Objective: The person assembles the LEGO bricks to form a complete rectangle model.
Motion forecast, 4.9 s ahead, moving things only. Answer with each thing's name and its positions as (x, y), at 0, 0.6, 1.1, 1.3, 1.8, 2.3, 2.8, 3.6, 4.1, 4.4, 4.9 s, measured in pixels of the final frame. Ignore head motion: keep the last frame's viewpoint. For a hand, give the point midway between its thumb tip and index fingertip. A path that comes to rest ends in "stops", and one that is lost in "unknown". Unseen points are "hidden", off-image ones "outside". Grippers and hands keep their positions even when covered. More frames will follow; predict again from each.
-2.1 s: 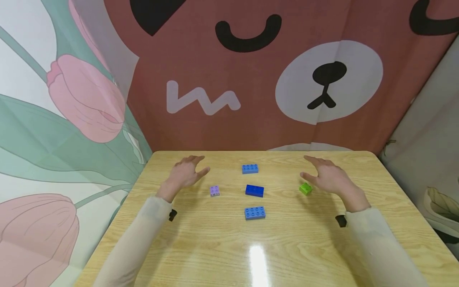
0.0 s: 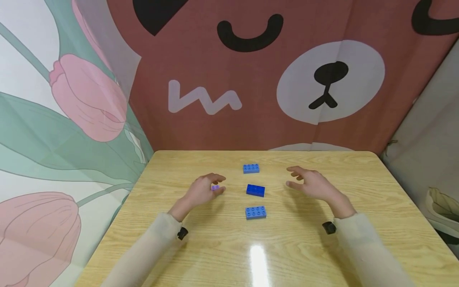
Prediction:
light blue 2x4 LEGO brick: (255, 212) (255, 212) (255, 212) (255, 212) (255, 212) (255, 212) (255, 212) (256, 212) (252, 209) (251, 206) (250, 205)
dark blue 2x4 LEGO brick: (255, 191) (255, 191) (255, 191) (255, 191) (255, 191) (255, 191) (255, 191) (255, 190) (257, 191) (261, 191) (266, 194)
left hand: (227, 185) (234, 191) (240, 197) (242, 198) (245, 200) (248, 205) (251, 209) (253, 212) (249, 209) (248, 206) (246, 205)
right hand: (289, 176) (285, 179) (281, 181) (279, 181) (275, 183) (269, 187) (265, 189) (263, 192) (265, 192) (269, 193) (274, 195)

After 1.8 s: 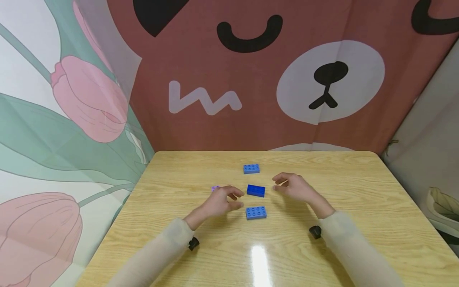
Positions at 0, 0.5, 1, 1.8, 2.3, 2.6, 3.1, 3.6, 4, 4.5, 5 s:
light blue 2x4 LEGO brick: (256, 213) (256, 213) (256, 213) (256, 212) (253, 209) (251, 207) (250, 205) (249, 200) stops
dark blue 2x4 LEGO brick: (256, 191) (256, 191) (256, 191) (255, 191) (258, 191) (262, 191) (267, 195) (269, 197) stops
left hand: (245, 201) (248, 205) (251, 209) (253, 212) (250, 209) (248, 206) (246, 205) (245, 201) stops
right hand: (275, 184) (269, 188) (266, 189) (263, 192) (266, 192) (270, 193) (275, 195) (278, 198) (278, 198) (277, 198) (275, 190)

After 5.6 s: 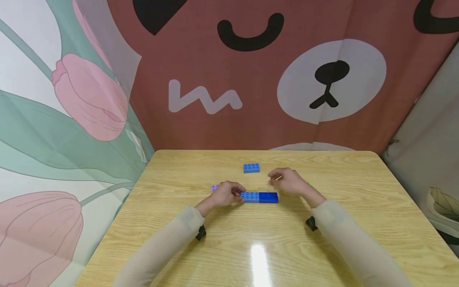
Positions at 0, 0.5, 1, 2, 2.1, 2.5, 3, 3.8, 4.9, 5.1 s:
right hand: (271, 179) (266, 172) (263, 168) (260, 166) (260, 166) (259, 166) (257, 168) (257, 170) (264, 172) (264, 173)

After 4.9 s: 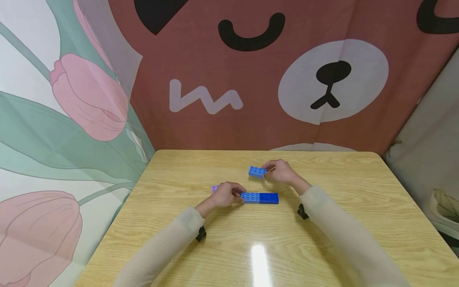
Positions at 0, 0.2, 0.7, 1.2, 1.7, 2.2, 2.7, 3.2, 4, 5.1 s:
light blue 2x4 LEGO brick: (257, 172) (258, 172) (261, 176) (261, 182) (260, 187) (260, 192) stops
right hand: (264, 173) (265, 174) (267, 177) (268, 182) (268, 187) (267, 192) stops

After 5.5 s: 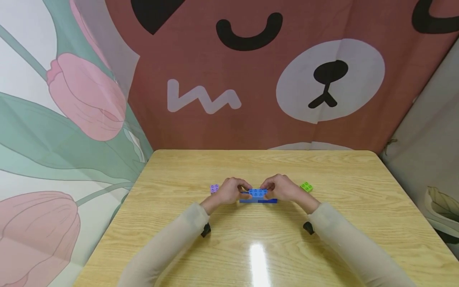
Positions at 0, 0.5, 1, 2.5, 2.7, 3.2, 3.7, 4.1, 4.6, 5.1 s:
right hand: (264, 194) (265, 191) (268, 189) (288, 180) (291, 180) (302, 179) (307, 181) (307, 184) (306, 187) (305, 189)

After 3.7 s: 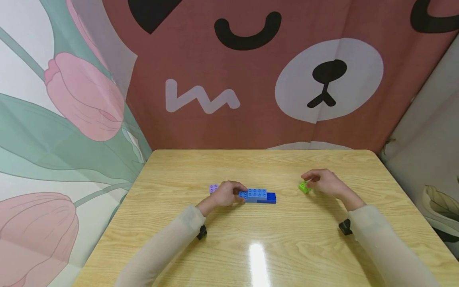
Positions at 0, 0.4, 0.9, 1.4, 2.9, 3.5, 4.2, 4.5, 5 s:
lime green 2x2 LEGO brick: (304, 187) (304, 187) (303, 188) (303, 189) (284, 185) (274, 190) (271, 193) stops
right hand: (306, 181) (306, 183) (305, 187) (304, 189) (286, 185) (276, 191) (272, 194) stops

